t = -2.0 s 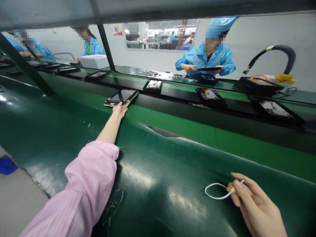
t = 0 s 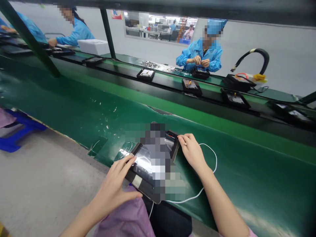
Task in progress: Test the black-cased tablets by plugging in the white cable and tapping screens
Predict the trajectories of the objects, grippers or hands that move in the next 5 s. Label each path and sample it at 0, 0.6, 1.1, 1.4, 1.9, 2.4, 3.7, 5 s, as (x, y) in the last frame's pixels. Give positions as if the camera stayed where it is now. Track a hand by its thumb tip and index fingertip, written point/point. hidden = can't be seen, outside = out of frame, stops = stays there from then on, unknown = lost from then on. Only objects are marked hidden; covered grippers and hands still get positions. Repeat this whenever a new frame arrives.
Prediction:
black-cased tablet with tape patches: (154, 161) (154, 161) (160, 158) (167, 156) (171, 159) (176, 158) (176, 164) (167, 148)
white cable: (213, 172) (214, 171) (209, 185) (203, 199) (202, 199) (198, 216) (214, 166) (202, 202)
left hand: (137, 189)/(135, 157) (142, 189)/(134, 149) (147, 190)/(138, 150) (151, 186)/(144, 150) (148, 167)/(150, 141) (148, 140)/(155, 137) (144, 145)/(152, 141) (159, 139)/(153, 122)

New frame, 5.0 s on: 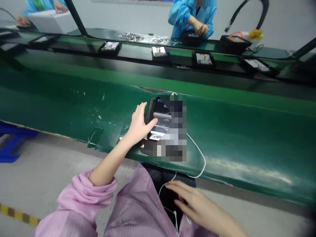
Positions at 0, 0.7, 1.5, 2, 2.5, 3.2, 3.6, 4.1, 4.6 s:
white cable: (204, 165) (203, 170) hidden hidden (195, 166) (193, 166) (193, 166) (193, 166) (189, 168)
left hand: (156, 118)/(147, 102) (162, 131)/(148, 109) (158, 128)/(148, 109) (159, 118)/(154, 112) (165, 124)/(151, 109) (167, 129)/(151, 106) (169, 131)/(151, 106) stops
right hand: (178, 201)/(163, 190) (181, 226)/(174, 230) unknown

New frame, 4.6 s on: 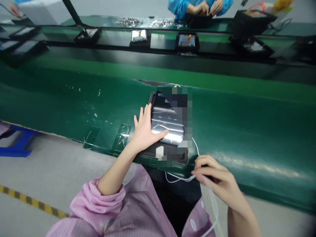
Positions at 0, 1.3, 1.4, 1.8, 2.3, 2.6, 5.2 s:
black-cased tablet with tape patches: (169, 124) (164, 124) (163, 123) (169, 126) (210, 62) (212, 57) hidden
white cable: (194, 175) (201, 159) (196, 127) (212, 139) (217, 131) (218, 130) hidden
left hand: (169, 132)/(152, 104) (175, 145)/(160, 115) (174, 143)/(160, 114) (155, 158)/(146, 130) (190, 97)/(178, 75) (198, 87)/(186, 70) (80, 65)/(69, 66)
right hand: (199, 177)/(194, 179) (173, 80)/(178, 87) (178, 75)/(182, 84) (229, 76)/(223, 88) (232, 86)/(232, 94) (232, 87)/(231, 94) unknown

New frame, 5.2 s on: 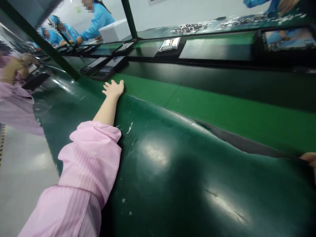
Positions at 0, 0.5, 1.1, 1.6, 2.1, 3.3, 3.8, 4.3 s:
black-cased tablet: (111, 66) (111, 66) (122, 68) (175, 119) hidden hidden hidden outside
left hand: (122, 81)/(113, 81) (116, 80)/(107, 77) (124, 77)/(123, 73) (209, 165)/(207, 167) unknown

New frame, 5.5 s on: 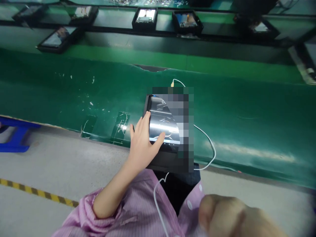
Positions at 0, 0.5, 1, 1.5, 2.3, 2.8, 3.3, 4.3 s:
white cable: (214, 151) (214, 151) (211, 150) (213, 154) (214, 154) (214, 152) (210, 145) (211, 146)
left hand: (161, 132)/(152, 112) (164, 134)/(153, 112) (165, 136)/(152, 112) (164, 137)/(152, 112) (165, 138)/(152, 113) (170, 153)/(153, 113) stops
right hand: outside outside/(190, 229) outside/(169, 230) (177, 199)/(171, 200) (177, 193)/(161, 194) (178, 81)/(180, 89) (167, 83)/(174, 89) (170, 86)/(170, 85)

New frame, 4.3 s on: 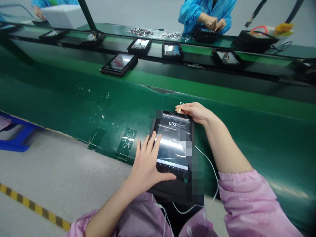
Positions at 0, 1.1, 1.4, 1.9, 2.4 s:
white cable: (216, 174) (211, 168) stops

